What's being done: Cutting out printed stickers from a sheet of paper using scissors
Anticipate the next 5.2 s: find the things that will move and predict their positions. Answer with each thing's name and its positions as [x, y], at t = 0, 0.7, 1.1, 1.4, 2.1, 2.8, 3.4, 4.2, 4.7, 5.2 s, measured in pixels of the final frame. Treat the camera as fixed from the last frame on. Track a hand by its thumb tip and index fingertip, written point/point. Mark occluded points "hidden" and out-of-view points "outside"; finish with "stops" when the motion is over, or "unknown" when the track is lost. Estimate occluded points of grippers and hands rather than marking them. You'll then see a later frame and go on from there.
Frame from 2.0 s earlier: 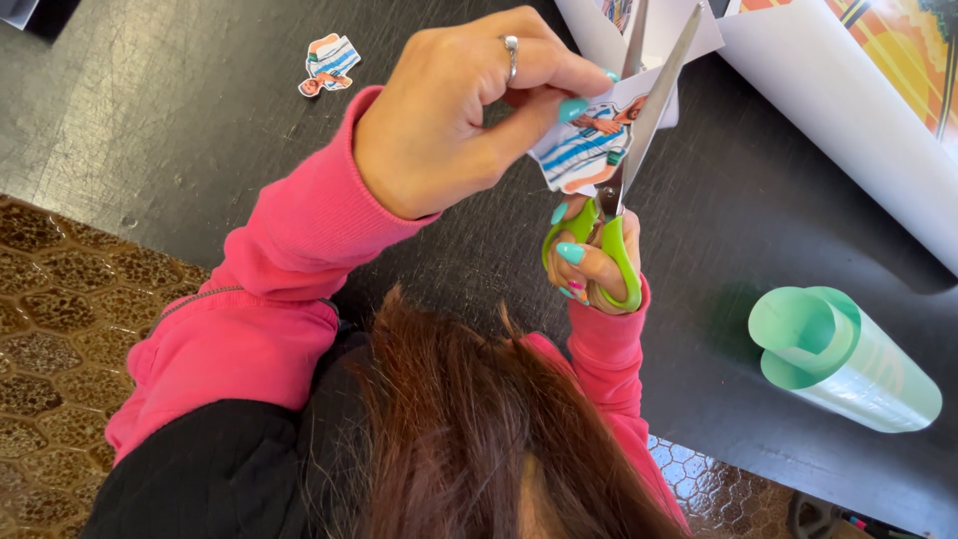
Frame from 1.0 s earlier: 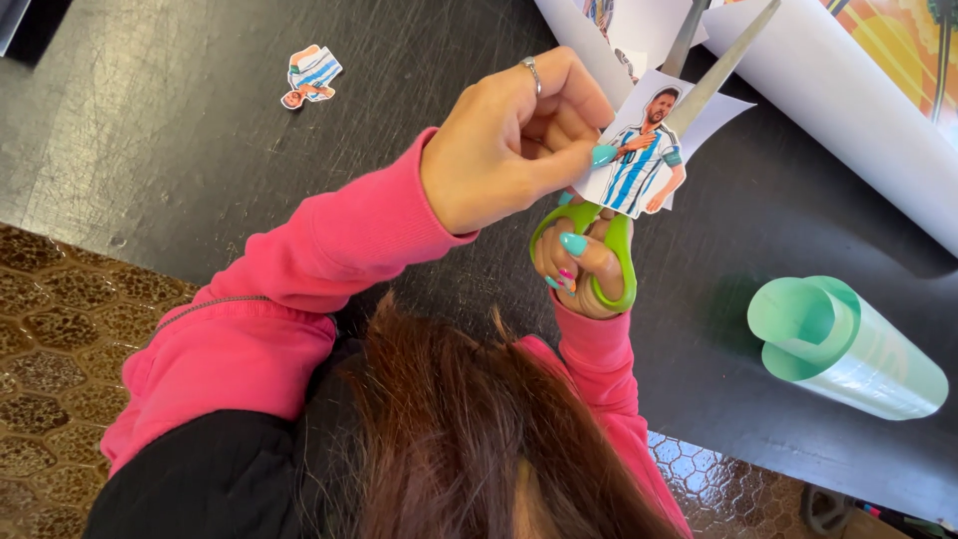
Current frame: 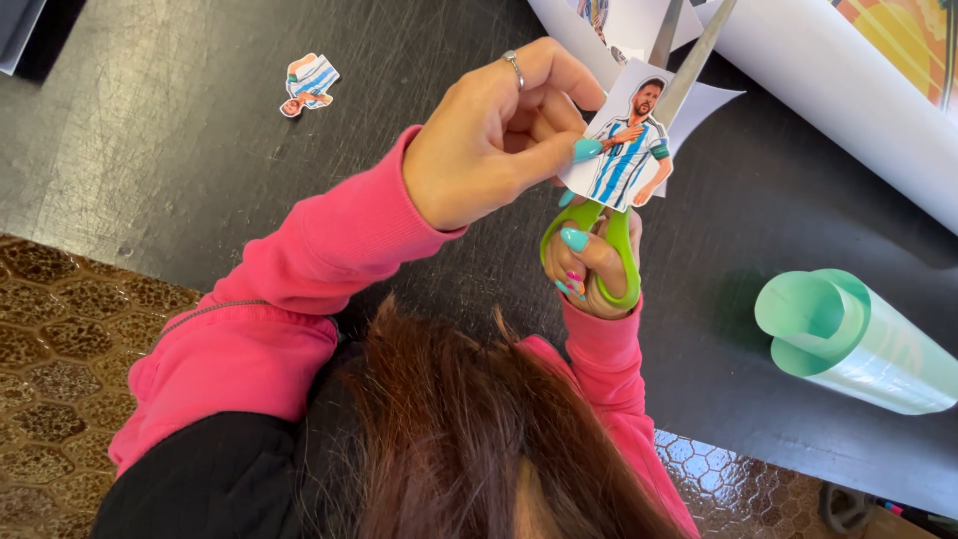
green-handled scissors: [618, 202] [623, 199] [634, 195] [636, 197] [635, 193] [619, 187] [596, 189] [561, 199] [625, 177] [623, 174]
printed footballer sticker on white paper: [629, 145] [627, 144] [622, 167] [618, 170] [606, 159] [573, 145] [535, 131] [477, 124] [626, 55] [621, 82]
left hand: [594, 141]/[592, 114] [588, 140]/[591, 111] [577, 159]/[602, 140] [571, 161]/[600, 141] [552, 134]/[598, 122] [520, 90]/[568, 97] [483, 60]/[533, 56] [458, 26]/[492, 30] [579, 62]/[561, 62] [594, 91]/[555, 132]
right hand: [570, 233]/[561, 190] [569, 229]/[561, 207] [581, 237]/[577, 212] [581, 239]/[581, 196] [584, 244]/[570, 200] [572, 245]/[571, 214] [555, 245]/[551, 218] [532, 258]/[527, 234] [569, 226]/[570, 196] [568, 229]/[566, 184]

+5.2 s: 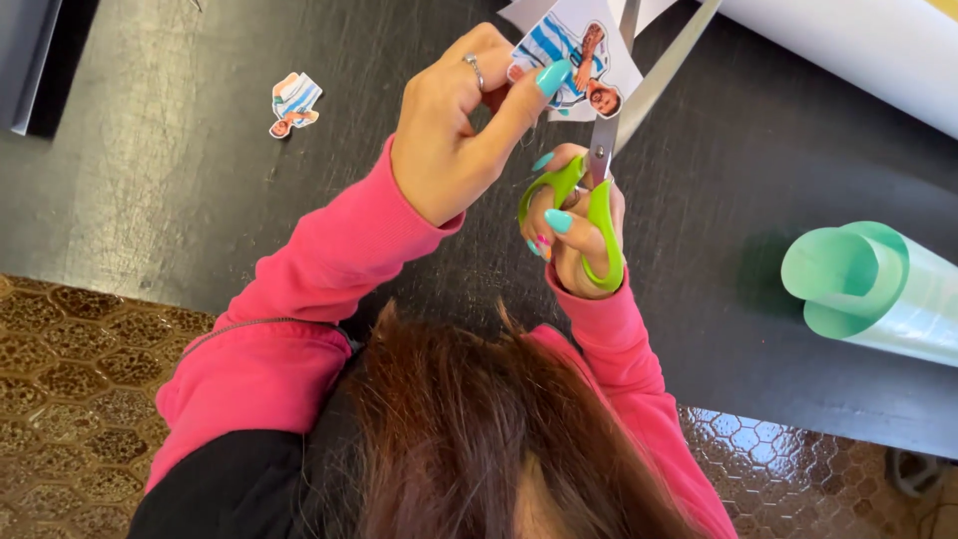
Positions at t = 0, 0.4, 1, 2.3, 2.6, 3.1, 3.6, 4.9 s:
green-handled scissors: [599, 154] [597, 156] [576, 169] [561, 174] [555, 178] [553, 177] [551, 177] [568, 171]
printed footballer sticker on white paper: [573, 63] [569, 61] [557, 57] [533, 63] [546, 72] [544, 76] [537, 76] [550, 83]
left hand: [546, 77]/[516, 123] [542, 69]/[506, 121] [520, 42]/[481, 103] [502, 37]/[465, 92] [515, 62]/[490, 101] [519, 57]/[484, 104] [516, 53]/[480, 98] [525, 77]/[494, 114]
right hand: [549, 217]/[544, 172] [550, 217]/[546, 176] [538, 226]/[532, 194] [523, 232]/[521, 208] [527, 243]/[511, 202] [526, 247]/[512, 209] [523, 244]/[512, 212] [534, 239]/[523, 202]

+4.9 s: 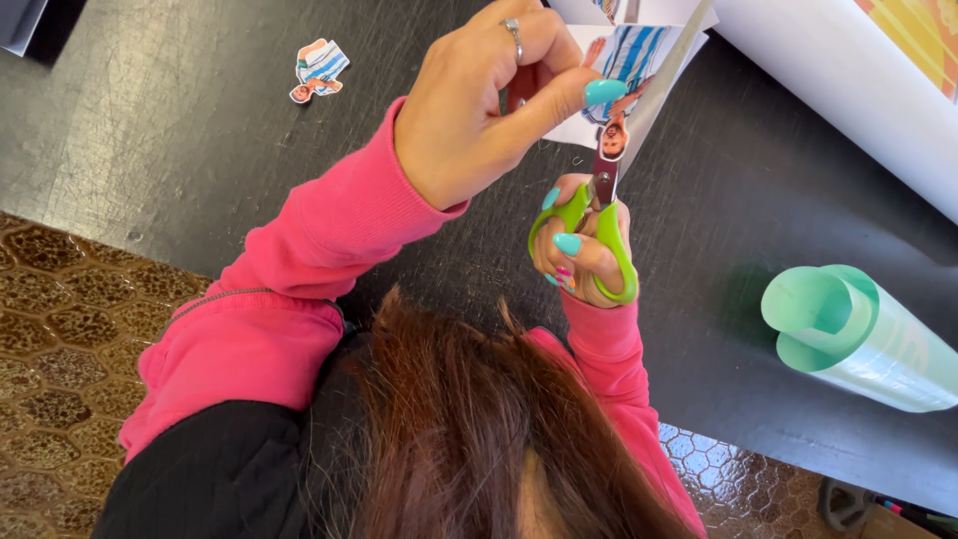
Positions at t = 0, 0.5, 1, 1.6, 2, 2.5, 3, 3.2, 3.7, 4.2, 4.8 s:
green-handled scissors: [605, 177] [613, 176] [626, 178] [630, 171] [630, 171] [616, 179] [609, 181] [606, 181] [597, 184] [604, 201] [607, 198]
printed footballer sticker on white paper: [623, 84] [621, 88] [629, 108] [637, 110] [633, 104] [612, 91] [607, 90] [603, 88] [592, 91] [597, 127] [604, 125]
left hand: [600, 74]/[558, 106] [594, 81]/[549, 106] [598, 115]/[540, 129] [600, 141]/[541, 145] [601, 127]/[541, 138] [585, 94]/[549, 123] [576, 87]/[544, 116] [575, 81]/[544, 112] [560, 66]/[530, 104] [566, 106]/[533, 128] [574, 109]/[538, 131]
right hand: [561, 239]/[555, 201] [567, 235]/[564, 201] [576, 234]/[571, 201] [580, 226]/[572, 196] [580, 227]/[571, 196] [569, 235]/[564, 206] [564, 233]/[560, 210] [561, 235]/[558, 211] [554, 237]/[553, 216] [561, 253]/[551, 210] [560, 246]/[554, 209]

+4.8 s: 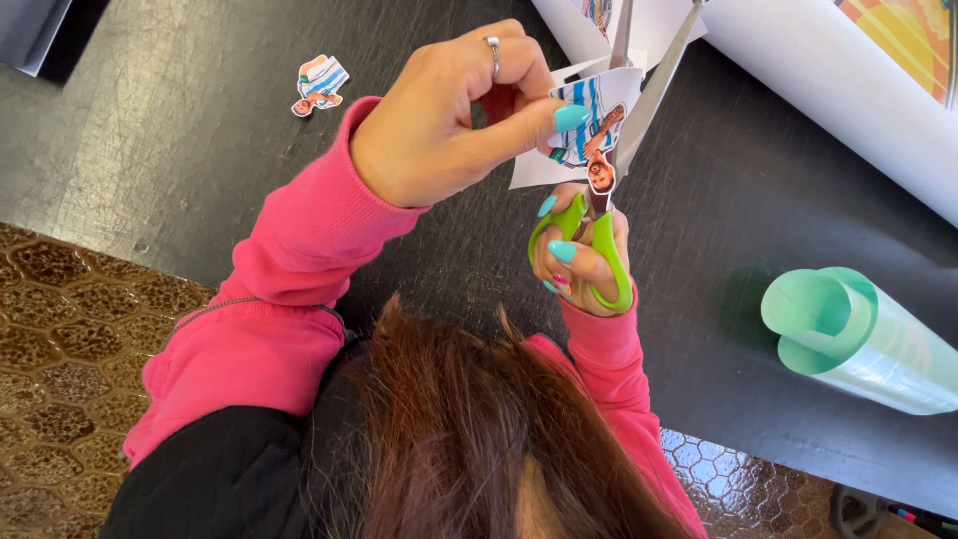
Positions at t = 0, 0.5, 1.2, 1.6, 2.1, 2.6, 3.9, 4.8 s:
green-handled scissors: [600, 199] [601, 199] [599, 198] [592, 192] [582, 192] [573, 194] [636, 174] [614, 186]
printed footballer sticker on white paper: [593, 126] [593, 126] [586, 118] [573, 116] [556, 117] [540, 116] [644, 99] [637, 93]
left hand: [564, 111]/[530, 133] [563, 112]/[528, 131] [566, 103]/[535, 131] [548, 88]/[515, 109] [550, 72]/[514, 107] [536, 60]/[503, 96] [622, 145]/[545, 163] [599, 107]/[541, 148]
right hand: [555, 246]/[549, 210] [557, 240]/[553, 209] [554, 238]/[550, 212] [548, 238]/[544, 217] [542, 243]/[540, 222] [534, 245]/[534, 226] [580, 228]/[599, 152] [566, 241]/[566, 202]

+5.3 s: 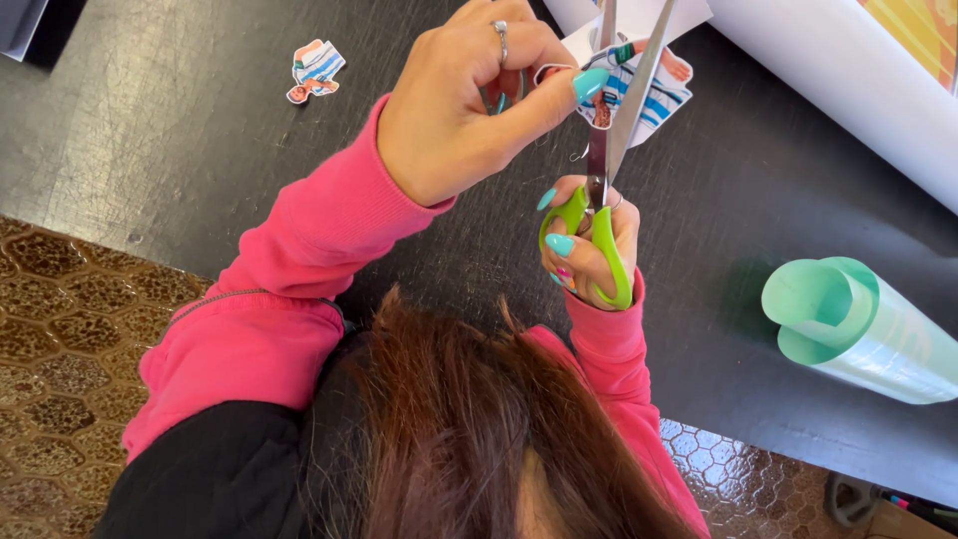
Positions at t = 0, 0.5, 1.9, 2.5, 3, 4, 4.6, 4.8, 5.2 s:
printed footballer sticker on white paper: [624, 90] [612, 91] [600, 112] [586, 134] [588, 134] [615, 127] [606, 143] [604, 151] [604, 152]
left hand: [580, 79]/[563, 107] [576, 76]/[554, 104] [602, 87]/[554, 124] [588, 112]/[523, 146] [583, 125]/[525, 146] [609, 112]/[549, 137] [596, 110]/[565, 130] [592, 122]/[562, 138] [589, 122]/[554, 139]
right hand: [551, 235]/[551, 205] [545, 235]/[544, 209] [554, 241]/[547, 202] [563, 260]/[549, 215] [566, 257]/[552, 216] [564, 236]/[558, 200] stops

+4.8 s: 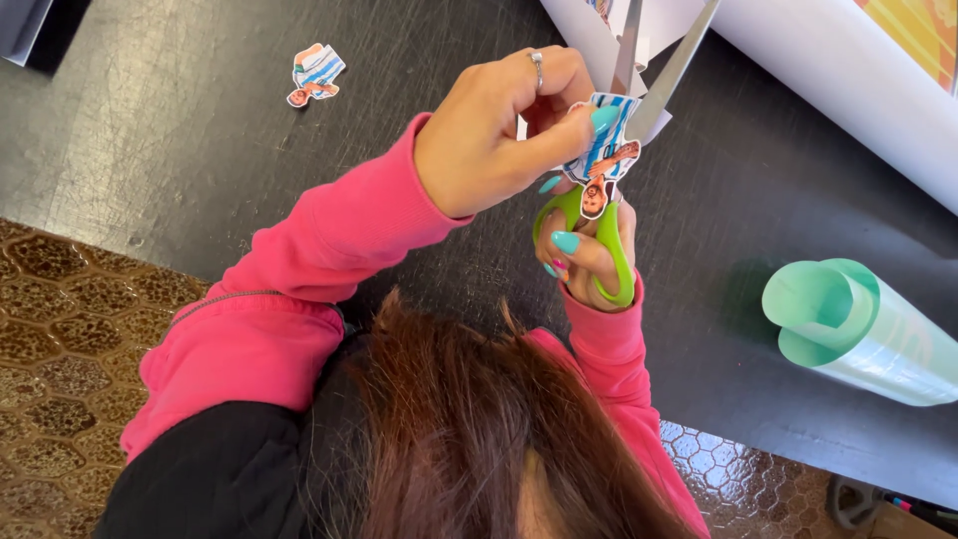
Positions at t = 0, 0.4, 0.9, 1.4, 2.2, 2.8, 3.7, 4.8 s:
green-handled scissors: [608, 183] [608, 181] [609, 181] [610, 182] [596, 184] [585, 187] [591, 186] [594, 187]
printed footballer sticker on white paper: [603, 150] [604, 151] [607, 150] [609, 148] [564, 126] [548, 125] [548, 144] [549, 151]
left hand: [592, 121]/[562, 137] [589, 121]/[554, 138] [595, 122]/[566, 138] [599, 118]/[571, 136] [578, 76]/[543, 104] [569, 78]/[529, 101] [567, 104]/[535, 122] [565, 112]/[537, 129]
right hand: [559, 238]/[550, 190] [558, 236]/[552, 194] [560, 232]/[555, 199] [560, 229]/[559, 202] [550, 231]/[548, 212] [541, 238]/[543, 210] [544, 239]/[548, 206] [545, 243]/[548, 198]

